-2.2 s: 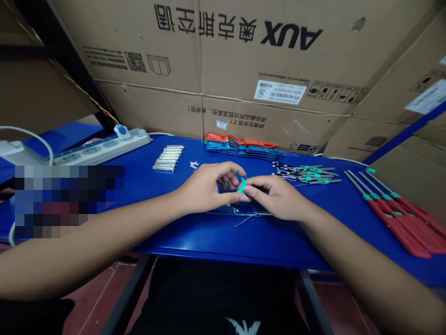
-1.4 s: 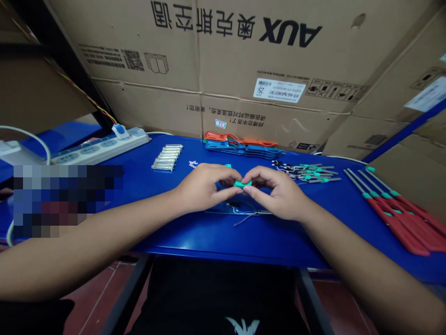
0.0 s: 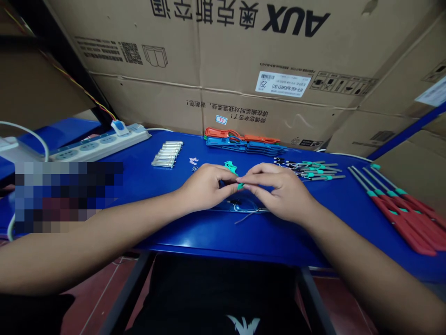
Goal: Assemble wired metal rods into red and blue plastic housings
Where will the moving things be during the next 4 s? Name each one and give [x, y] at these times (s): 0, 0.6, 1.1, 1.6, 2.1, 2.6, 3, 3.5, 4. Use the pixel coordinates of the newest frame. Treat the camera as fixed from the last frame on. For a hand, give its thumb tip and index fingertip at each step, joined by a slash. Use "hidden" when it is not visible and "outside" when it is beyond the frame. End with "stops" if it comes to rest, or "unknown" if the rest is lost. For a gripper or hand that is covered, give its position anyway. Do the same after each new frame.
green plastic trigger: [240, 186] [234, 196] [240, 189] [239, 186] [234, 182] [239, 200] [244, 204] stops
left hand: [241, 186]/[239, 190] [236, 190]/[236, 193] [241, 179]/[242, 187] [246, 198]/[243, 188] [245, 192]/[243, 185] [230, 199]/[232, 196] [232, 204]/[231, 202] stops
right hand: [247, 186]/[236, 183] [245, 198]/[229, 195] [254, 193]/[236, 188] [251, 189]/[241, 179] [249, 193]/[248, 183] [253, 206]/[242, 206] [255, 210]/[247, 211] stops

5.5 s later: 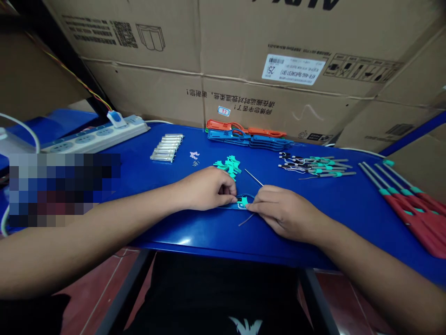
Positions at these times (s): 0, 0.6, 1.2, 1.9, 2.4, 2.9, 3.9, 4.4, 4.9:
clear lighter fuel tank: hidden hidden hidden hidden hidden [156, 159] [190, 211] stops
small white plastic lever: hidden hidden hidden hidden hidden hidden hidden [198, 153] [209, 164]
left hand: [235, 201]/[234, 201] [237, 200]/[232, 202] [236, 202]/[228, 204] [236, 194]/[226, 196] [180, 152]/[182, 153] [155, 155]/[158, 152] [192, 158]/[197, 157] [198, 151]/[198, 151] [198, 152]/[195, 153]
right hand: [256, 211]/[244, 211] [248, 208]/[253, 210] [242, 210]/[253, 214] [242, 199]/[255, 204] [272, 156]/[280, 167] [270, 159]/[278, 170] [263, 169]/[270, 178] stops

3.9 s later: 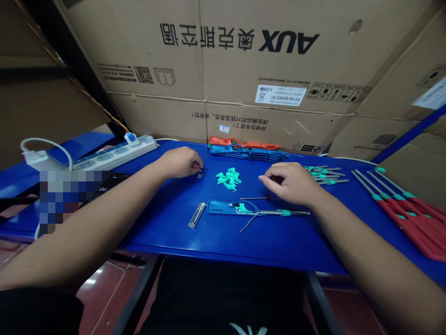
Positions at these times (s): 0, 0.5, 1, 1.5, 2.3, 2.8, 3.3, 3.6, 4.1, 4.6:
small white plastic lever: hidden [202, 166] [212, 176] [227, 190] [231, 202] [231, 202] [231, 203] [231, 202] [231, 203] [237, 187]
left hand: [197, 170]/[201, 170] [202, 165]/[202, 164] [202, 165]/[200, 167] [228, 191]/[228, 195] [222, 205]/[225, 210] [224, 204]/[224, 207] [227, 208]/[224, 208] [229, 208]/[226, 209] [226, 214]/[228, 213] [239, 191]/[237, 193]
right hand: [260, 179]/[267, 187] [260, 181]/[266, 187] [260, 180]/[265, 187] [245, 188]/[242, 189] [245, 195]/[244, 195] [244, 198]/[244, 198] [245, 198]/[243, 198] [245, 198]/[243, 199] [246, 200]/[244, 201] [240, 196]/[237, 190]

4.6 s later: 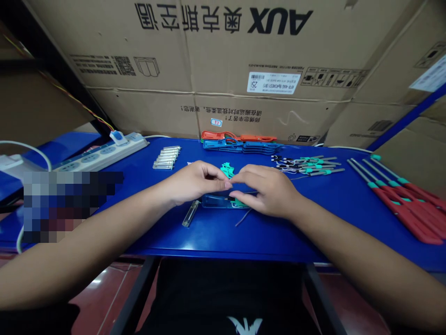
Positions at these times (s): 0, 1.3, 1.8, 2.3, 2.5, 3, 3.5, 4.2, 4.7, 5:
clear lighter fuel tank: [190, 214] [222, 183] [226, 183] [227, 183] [227, 183] [225, 181] [223, 177] [226, 177] [216, 166] [215, 168]
small white plastic lever: [230, 183] [236, 192] [233, 183] [233, 183] [234, 183] [232, 181] [234, 182] [235, 182] [235, 182] [236, 178]
left hand: [232, 188]/[231, 189] [229, 193]/[226, 182] [238, 190]/[229, 183] [239, 191]/[226, 184] [240, 190]/[227, 185] [232, 182]/[223, 184] [237, 182]/[226, 177] [235, 177]/[240, 172] [224, 164]/[227, 163] [224, 165]/[227, 167]
right hand: [234, 193]/[231, 186] [242, 195]/[239, 196] [242, 189]/[237, 192] [241, 189]/[237, 192] [242, 189]/[238, 193] [240, 189]/[237, 193] [248, 182]/[247, 185] [249, 182]/[248, 184] [238, 184]/[236, 184] [236, 182]/[235, 185]

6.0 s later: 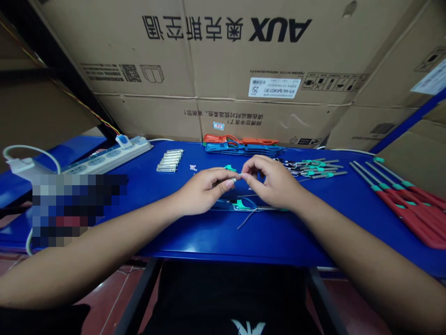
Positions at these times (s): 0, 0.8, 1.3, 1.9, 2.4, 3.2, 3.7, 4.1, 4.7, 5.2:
small white plastic lever: [240, 176] [239, 181] [238, 186] [238, 187] [251, 189] [247, 174] [243, 170] [243, 172] [243, 174] [240, 181]
left hand: [237, 183]/[244, 181] [236, 188]/[235, 181] [239, 191]/[234, 184] [241, 192]/[234, 187] [232, 180]/[228, 176] [231, 182]/[235, 176] [232, 183]/[237, 178] [234, 187]/[239, 182] stops
right hand: [245, 177]/[244, 176] [239, 185]/[241, 188] [239, 191]/[242, 192] [236, 194]/[242, 194] [249, 177]/[244, 176] [249, 176]/[248, 177] [247, 173]/[243, 173] [248, 172]/[244, 172] [247, 173]/[245, 176] [246, 177]/[246, 182]

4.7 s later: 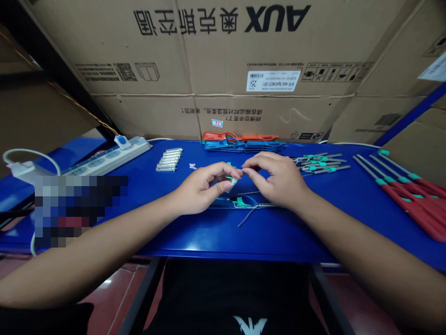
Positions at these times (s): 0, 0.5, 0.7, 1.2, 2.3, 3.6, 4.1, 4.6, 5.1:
clear lighter fuel tank: [228, 181] [230, 183] [230, 183] [228, 185] [218, 181] [223, 179] [229, 182] [228, 185] [226, 191]
small white plastic lever: [242, 171] [238, 179] [238, 181] [235, 185] [228, 182] [233, 176] [238, 179] [238, 186] [235, 193]
left hand: [233, 184]/[238, 180] [235, 185]/[237, 181] [238, 186]/[238, 182] [237, 183]/[237, 184] [231, 176]/[213, 173] [232, 181]/[229, 177] [237, 186]/[242, 185] [236, 188]/[242, 186] [233, 194]/[240, 195]
right hand: [246, 170]/[244, 173] [245, 174]/[245, 179] [245, 176]/[244, 180] [244, 179]/[242, 185] [236, 177]/[236, 184] [238, 185]/[240, 188] [243, 179]/[247, 184] [246, 187]/[244, 191] [243, 195]/[240, 201]

